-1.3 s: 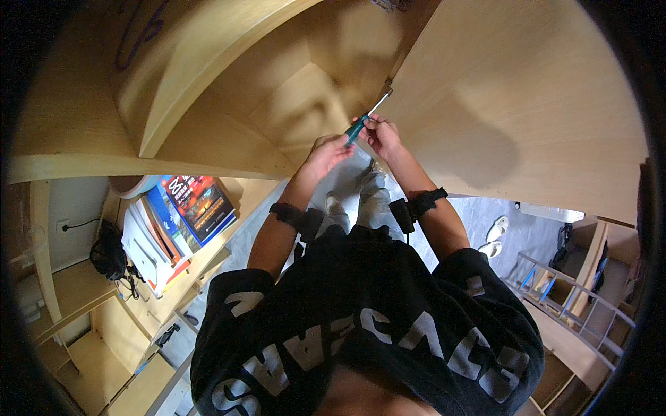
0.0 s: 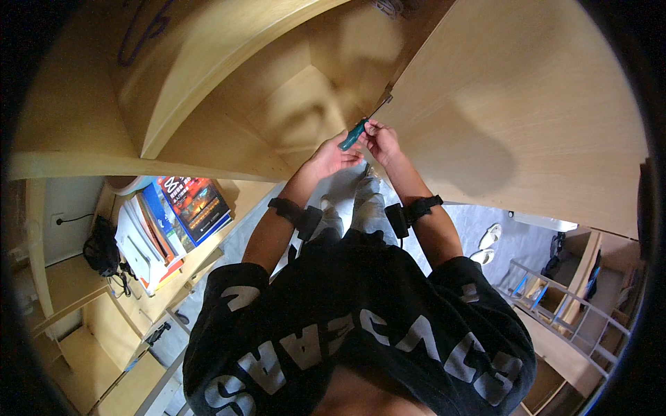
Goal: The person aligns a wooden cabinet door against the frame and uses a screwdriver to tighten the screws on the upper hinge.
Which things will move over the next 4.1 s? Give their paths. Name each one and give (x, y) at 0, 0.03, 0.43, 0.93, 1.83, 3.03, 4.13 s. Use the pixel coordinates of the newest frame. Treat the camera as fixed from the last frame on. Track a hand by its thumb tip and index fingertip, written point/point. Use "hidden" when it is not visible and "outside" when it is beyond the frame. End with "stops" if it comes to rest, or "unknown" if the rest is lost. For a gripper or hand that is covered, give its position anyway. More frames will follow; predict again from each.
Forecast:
left hand: (346, 130)/(355, 143) (347, 130)/(356, 143) (350, 132)/(358, 142) (354, 129)/(360, 138) (355, 139)/(355, 142) (360, 139)/(352, 137) (348, 124)/(359, 137)

